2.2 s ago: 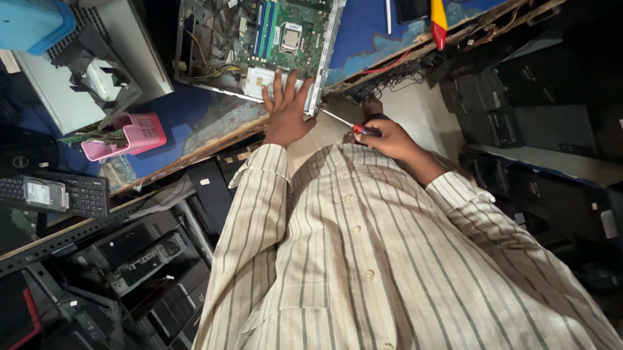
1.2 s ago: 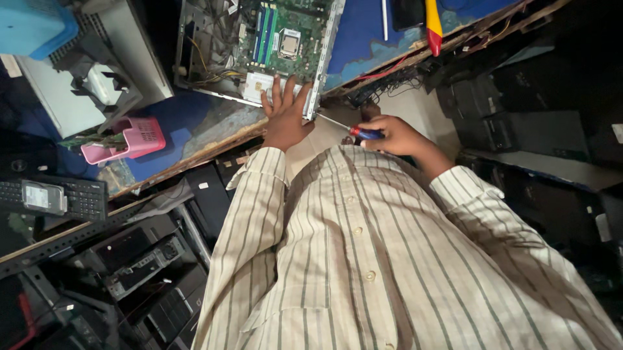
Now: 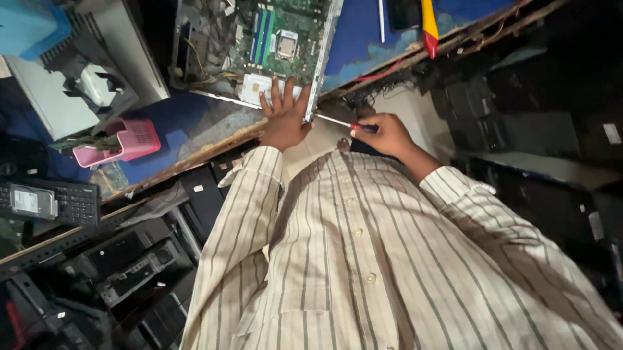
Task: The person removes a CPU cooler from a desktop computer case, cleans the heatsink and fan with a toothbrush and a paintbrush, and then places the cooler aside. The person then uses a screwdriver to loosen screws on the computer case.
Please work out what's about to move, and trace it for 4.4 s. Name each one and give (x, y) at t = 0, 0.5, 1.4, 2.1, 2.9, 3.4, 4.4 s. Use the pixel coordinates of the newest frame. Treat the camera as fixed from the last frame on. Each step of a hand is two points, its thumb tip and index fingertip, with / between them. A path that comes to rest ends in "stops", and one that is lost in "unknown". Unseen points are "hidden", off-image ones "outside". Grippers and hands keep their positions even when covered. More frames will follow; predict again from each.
right hand: (352, 133)/(357, 125) (360, 138)/(359, 125) (366, 156)/(363, 141) (365, 158)/(362, 145) (369, 153)/(369, 133) (365, 138)/(361, 139) (361, 142)/(360, 120)

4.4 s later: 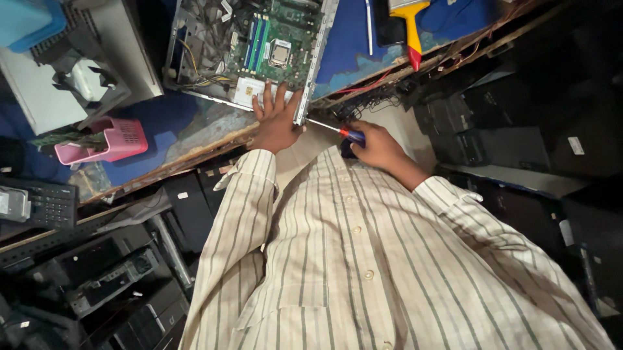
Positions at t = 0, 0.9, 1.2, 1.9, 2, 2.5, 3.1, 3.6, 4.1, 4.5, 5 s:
screwdriver with red and blue handle: (344, 132) (344, 137) (346, 135) (344, 138) (344, 137) (343, 140) (345, 138) (345, 136) (346, 137) (356, 121) (330, 117)
left hand: (305, 131)/(300, 91) (306, 132)/(303, 92) (306, 132)/(303, 91) (307, 131)/(302, 91) (306, 131)/(302, 91) (307, 131)/(302, 91) (307, 132)/(304, 91) (308, 129)/(304, 89) (308, 131)/(304, 90) (309, 134)/(302, 93) (260, 164)/(252, 154)
right hand: (352, 146)/(351, 125) (347, 144)/(343, 141) (349, 150)/(348, 132) (353, 154)/(354, 137) (350, 151)/(356, 135) (348, 154)/(346, 149) (345, 150)/(350, 138) (344, 146)/(350, 136) (345, 146)/(349, 138) (338, 124)/(342, 128) (317, 114)/(315, 118)

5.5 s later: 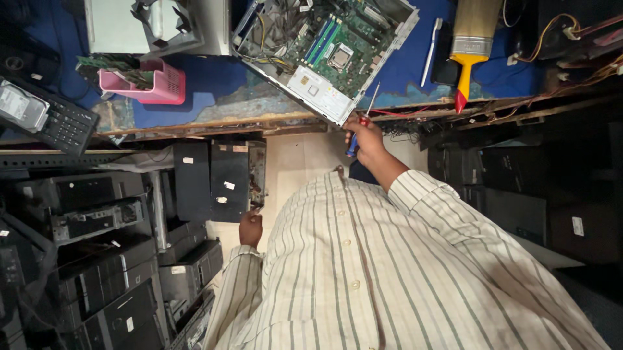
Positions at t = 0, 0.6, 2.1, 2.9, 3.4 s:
screwdriver with red and blue handle: (363, 122) (362, 123) (360, 124) (399, 128) (434, 101)
left hand: (261, 199)/(259, 195) (270, 202)/(269, 195) (275, 205)/(274, 199) (266, 126)/(270, 120) (320, 192)/(317, 193)
right hand: (346, 125)/(348, 121) (347, 125)/(349, 122) (345, 127)/(346, 125) (380, 132)/(381, 129) (419, 111)/(419, 111)

